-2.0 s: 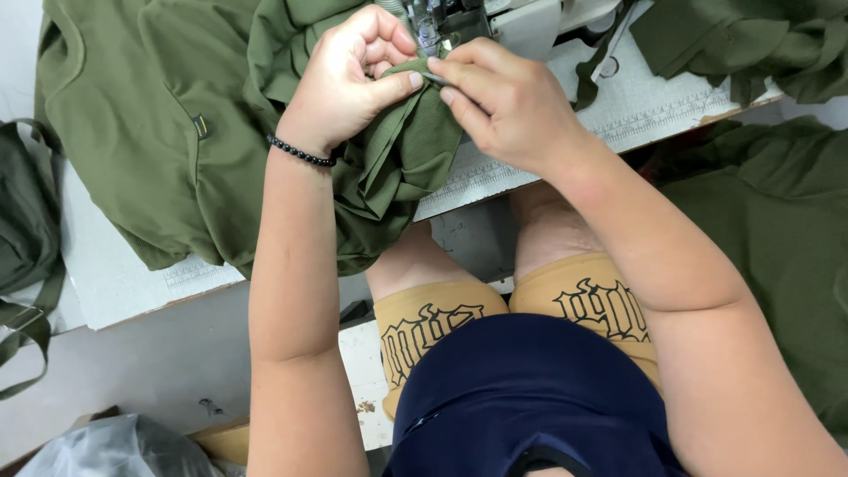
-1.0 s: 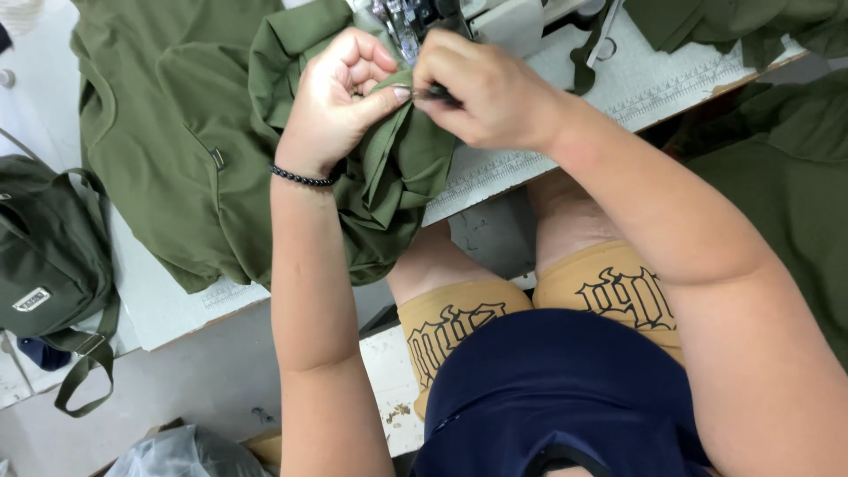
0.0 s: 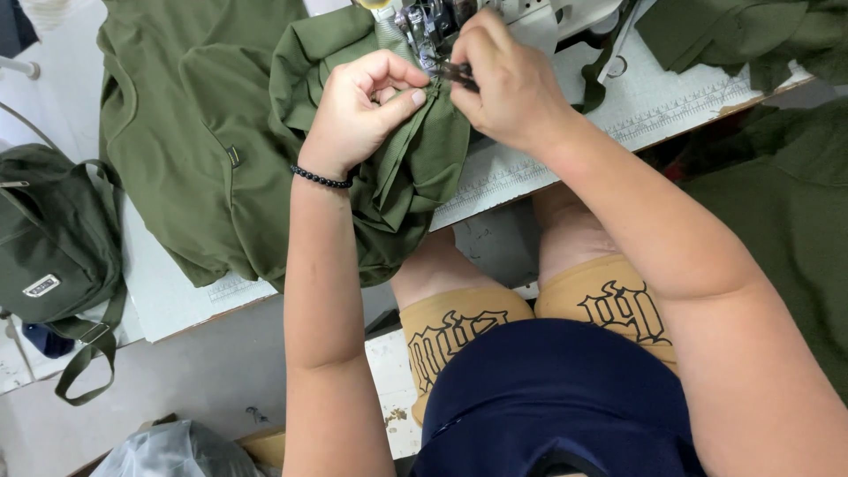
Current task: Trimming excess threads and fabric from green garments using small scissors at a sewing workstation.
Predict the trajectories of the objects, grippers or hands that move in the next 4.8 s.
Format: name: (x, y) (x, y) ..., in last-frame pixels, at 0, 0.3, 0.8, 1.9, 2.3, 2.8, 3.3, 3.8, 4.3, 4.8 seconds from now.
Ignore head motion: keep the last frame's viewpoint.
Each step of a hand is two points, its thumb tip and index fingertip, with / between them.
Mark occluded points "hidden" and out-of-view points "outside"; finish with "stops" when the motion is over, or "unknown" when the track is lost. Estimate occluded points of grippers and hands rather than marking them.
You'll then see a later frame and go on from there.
small black thread snips: (458, 76) (450, 73) (473, 86) (501, 71) (514, 62) (487, 44) (502, 62) (499, 76) (492, 58) (497, 91)
left hand: (421, 95)/(424, 84) (419, 95)/(420, 71) (422, 92)/(418, 77) (435, 97)/(419, 115) (399, 78)/(393, 96) (406, 84)/(410, 86) (405, 87)/(420, 86) (425, 84)/(425, 79) (418, 103)/(419, 94) (424, 93)/(417, 102)
right hand: (454, 87)/(462, 67) (456, 80)/(444, 62) (452, 89)/(442, 67) (441, 101)/(471, 92) (455, 95)/(490, 81) (443, 87)/(473, 69) (443, 89)/(483, 79) (448, 93)/(490, 94) (446, 84)/(477, 82) (450, 95)/(490, 102)

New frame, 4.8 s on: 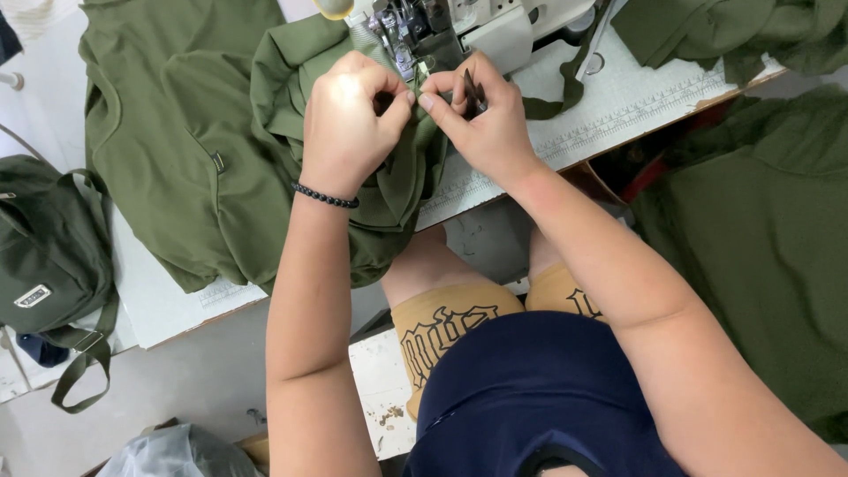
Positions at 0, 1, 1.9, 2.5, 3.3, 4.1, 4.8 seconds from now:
small black thread snips: (473, 93) (437, 94) (437, 91) (447, 122) (449, 118) (446, 121) (447, 126)
left hand: (404, 96)/(396, 105) (401, 88)/(399, 99) (404, 91)/(405, 100) (402, 88)/(409, 95) stops
right hand: (427, 97)/(466, 104) (438, 108)/(417, 96) (439, 99)/(425, 92) (443, 93)/(428, 98) (444, 88)/(428, 103) (443, 95)/(428, 108) (444, 93)/(436, 110)

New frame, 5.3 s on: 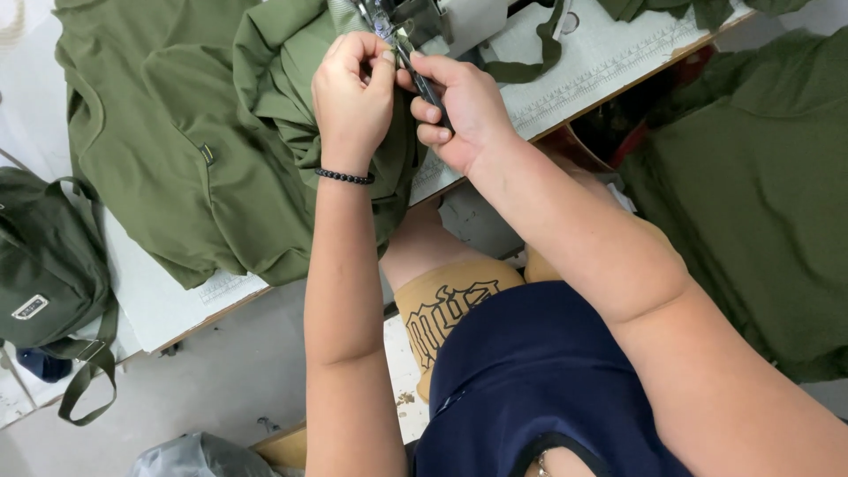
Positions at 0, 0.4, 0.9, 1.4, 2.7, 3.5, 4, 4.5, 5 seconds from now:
small black thread snips: (424, 87) (423, 85) (462, 42) (418, 54) (418, 66) (411, 53) (410, 57) (416, 67) (454, 41)
left hand: (381, 57)/(387, 65) (382, 58)/(386, 68) (372, 60)/(374, 69) (372, 56)/(370, 65) (374, 53)/(377, 66) (377, 54)/(380, 66) (376, 54)/(379, 65) (378, 54)/(384, 56) (368, 53)/(366, 34)
right hand: (414, 59)/(405, 71) (409, 62)/(404, 73) (425, 40)/(433, 24) (403, 54)/(412, 58) (408, 70)/(387, 56) (411, 60)/(396, 67) (411, 61)/(397, 60) (405, 41)/(406, 66) (416, 40)/(420, 34)

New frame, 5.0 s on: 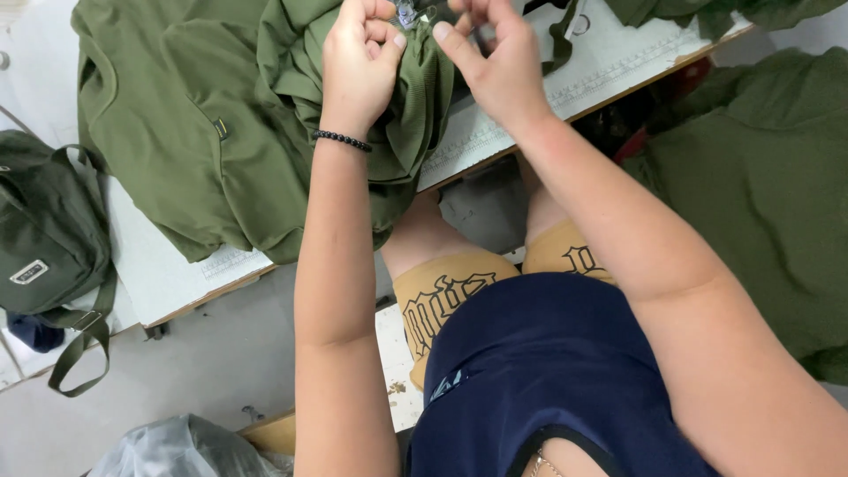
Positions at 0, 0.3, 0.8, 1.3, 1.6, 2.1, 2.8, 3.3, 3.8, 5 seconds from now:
small black thread snips: (480, 33) (446, 47) (496, 59) (465, 88) (471, 74) (473, 83) (479, 77) (473, 55) (471, 65) (445, 27)
left hand: (393, 41)/(393, 22) (414, 52)/(392, 38) (388, 66)/(390, 59) (384, 88)/(394, 117) (404, 86)/(416, 93) (377, 55)/(391, 56) (371, 55)/(394, 44) (392, 41)/(393, 46) (399, 44)/(404, 38) (385, 32)/(388, 33)
right hand: (444, 29)/(447, 24) (433, 57)/(434, 25) (447, 89)/(470, 82) (433, 103)/(430, 89) (431, 83)/(440, 86) (433, 94)/(434, 86) (432, 101)/(453, 84) (426, 71)/(451, 65) (432, 79)/(446, 58) (418, 40)/(420, 18)

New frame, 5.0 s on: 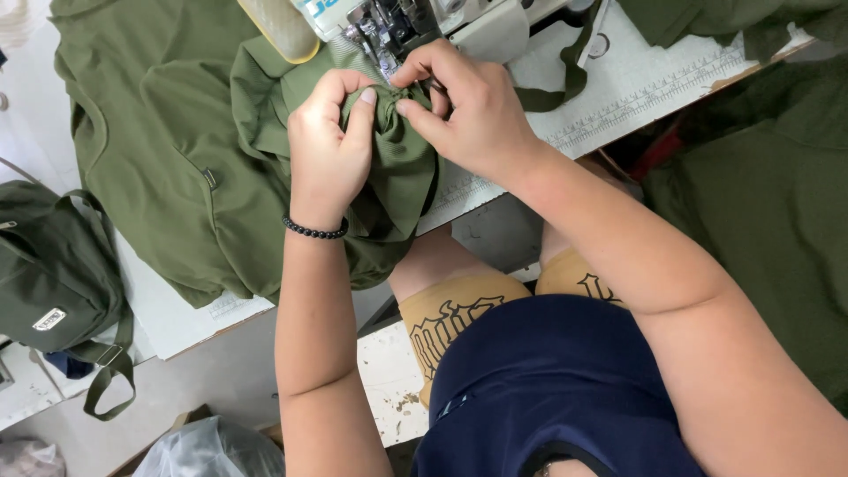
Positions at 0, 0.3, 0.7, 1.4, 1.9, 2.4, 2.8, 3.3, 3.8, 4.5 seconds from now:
small black thread snips: (435, 87) (442, 95) (446, 107) (439, 124) (433, 71) (440, 78) (450, 80) (455, 76) (456, 79) (447, 89)
left hand: (366, 94)/(371, 94) (352, 105)/(359, 103) (386, 93)/(374, 100) (371, 91)/(375, 101) (378, 101)/(378, 101) (371, 96)/(378, 99) (384, 103)/(382, 103) (398, 98)/(384, 104) (386, 99)/(379, 97) (382, 105)/(381, 103)
right hand: (404, 101)/(404, 82) (409, 95)/(418, 91) (418, 100)/(422, 99) (415, 108)/(414, 109) (405, 87)/(405, 69) (403, 91)/(422, 78) (404, 88)/(439, 85) (406, 87)/(444, 86) (404, 85)/(446, 86) (399, 100)/(433, 92)

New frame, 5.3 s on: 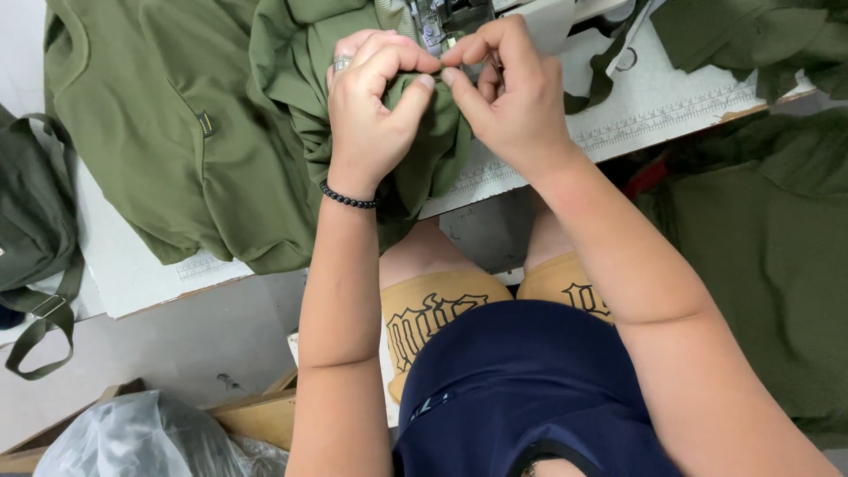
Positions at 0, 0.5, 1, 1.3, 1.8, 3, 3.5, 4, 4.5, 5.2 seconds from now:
small black thread snips: (497, 69) (509, 75) (620, 40) (514, 78) (463, 78) (490, 62) (474, 45) (492, 46) (510, 72) (505, 112)
left hand: (423, 78)/(431, 75) (418, 68)/(431, 40) (429, 76)/(436, 55) (428, 65)/(433, 60) (421, 59)/(427, 60) (435, 75)/(427, 63) (416, 60)/(420, 58) (439, 71)/(423, 68) (433, 81)/(434, 82) (419, 66)/(425, 70)
right hand: (452, 70)/(482, 64) (454, 75)/(488, 59) (562, 17)/(599, 6) (503, 83)/(493, 65) (455, 74)/(444, 49) (447, 60)/(453, 72) (453, 56)/(452, 35) (456, 50)/(466, 43) (475, 72)/(483, 62) (457, 126)/(488, 119)

